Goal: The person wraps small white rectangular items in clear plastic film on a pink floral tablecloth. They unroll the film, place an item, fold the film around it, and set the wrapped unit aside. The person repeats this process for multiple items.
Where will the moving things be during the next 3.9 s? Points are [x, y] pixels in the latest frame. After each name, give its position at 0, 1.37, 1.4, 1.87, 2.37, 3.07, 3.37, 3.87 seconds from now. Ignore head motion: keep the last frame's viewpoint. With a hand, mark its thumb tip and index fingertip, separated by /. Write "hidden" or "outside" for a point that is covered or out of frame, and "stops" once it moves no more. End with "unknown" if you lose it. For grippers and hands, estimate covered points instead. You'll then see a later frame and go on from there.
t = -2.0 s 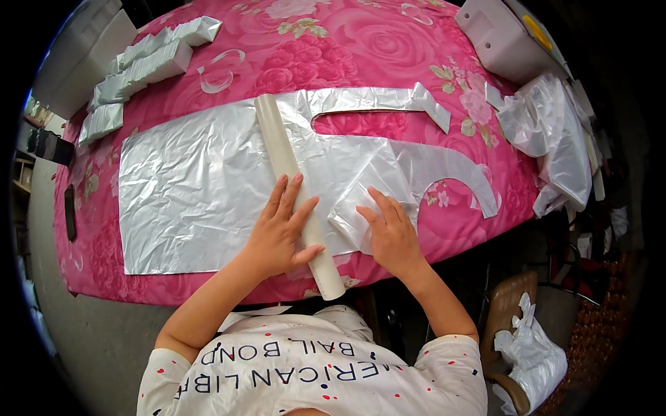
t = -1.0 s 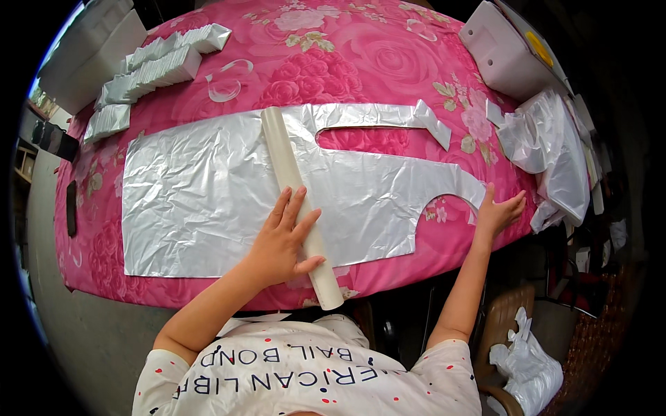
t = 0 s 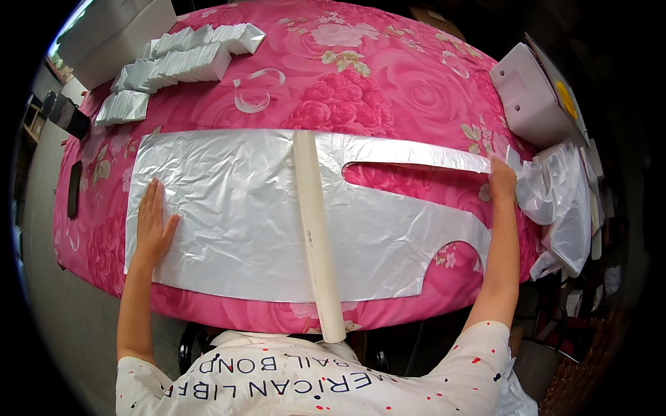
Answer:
cream plastic pipe: [316, 235] [336, 211] [358, 210] [496, 247] [344, 221] [449, 222] [305, 240] [307, 244]
right hand: [494, 166]/[493, 159] [328, 230]/[348, 181] [348, 226]/[372, 179] [488, 244]/[512, 222] [345, 242]/[351, 191] [443, 227]/[474, 195] [299, 257]/[324, 212] [478, 240]/[486, 229]

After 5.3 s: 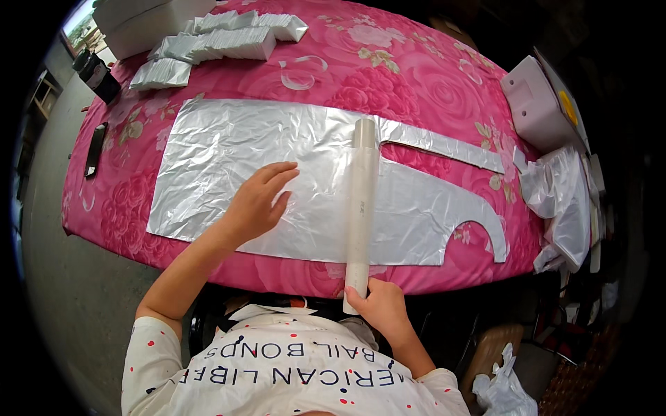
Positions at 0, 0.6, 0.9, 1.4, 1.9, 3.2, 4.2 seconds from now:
cream plastic pipe: [361, 212] [375, 216] [375, 214] [376, 215] [376, 215] [221, 192] [227, 173]
thin translucent plastic sheet: [321, 183] [330, 184] [330, 183] [331, 182] [321, 177] [247, 174] [255, 151]
left hand: [284, 194]/[295, 172] [351, 232]/[362, 200] unknown
right hand: [346, 289]/[359, 292] [383, 192]/[382, 218] [403, 130]/[386, 137] [504, 140]/[497, 128] [228, 215]/[224, 176] [223, 219]/[212, 195] [215, 140]/[216, 130]

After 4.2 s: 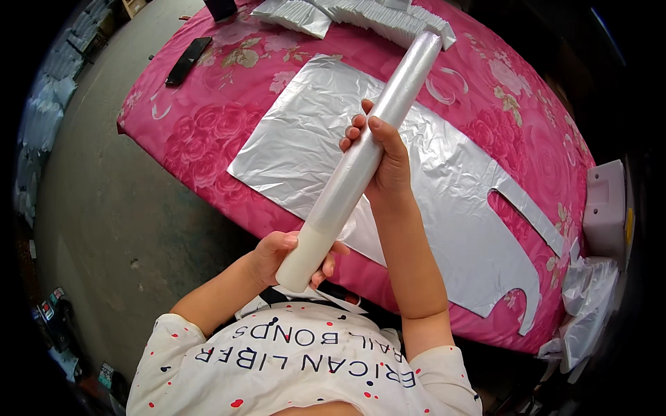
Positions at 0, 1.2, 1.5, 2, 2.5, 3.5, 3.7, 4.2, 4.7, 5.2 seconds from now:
cream plastic pipe: [363, 156] [350, 230] [352, 233] [349, 235] [303, 274] [402, 221] [400, 226] [505, 207] [440, 174] [451, 155]
thin translucent plastic sheet: [373, 137] [370, 219] [373, 221] [370, 223] [453, 201] [422, 197] [420, 195] [417, 206] [417, 206] [411, 212]
left hand: [290, 235]/[345, 249] [298, 289]/[310, 279] [295, 288]/[310, 281] [293, 288]/[307, 282] [242, 299]/[261, 289] [369, 298]/[399, 255] [371, 306]/[397, 263] [370, 300]/[403, 258] [367, 303]/[401, 268] [361, 279]/[381, 274]
right hand: [372, 119]/[363, 104] [423, 176]/[428, 183] [437, 170]/[437, 183] [428, 179]/[433, 189] [514, 178]/[511, 184] [475, 145]/[473, 141] [414, 231]/[419, 204] [498, 219]/[510, 201] [441, 185]/[444, 161] [414, 251]/[401, 231]

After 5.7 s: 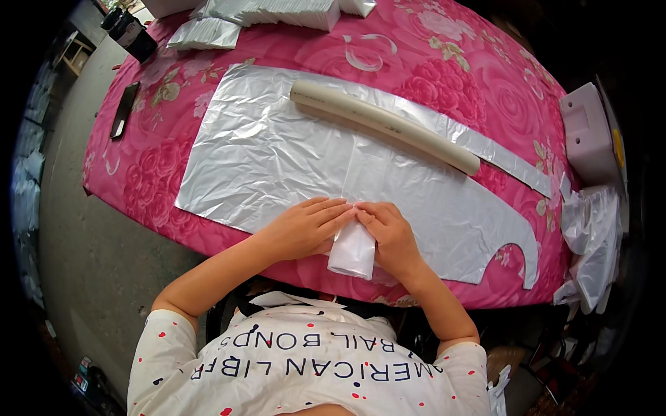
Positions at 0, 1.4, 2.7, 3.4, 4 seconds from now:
thin translucent plastic sheet: [358, 208] [367, 181] [365, 178] [370, 181] [363, 172]
left hand: [330, 244]/[354, 212] [350, 208]/[362, 176] [354, 184]/[331, 141] [382, 221]/[367, 156] [295, 249]/[297, 256]
right hand: [368, 229]/[358, 211] [381, 195]/[375, 170] [376, 179]/[382, 197] [375, 193]/[384, 197] [337, 178]/[345, 145]

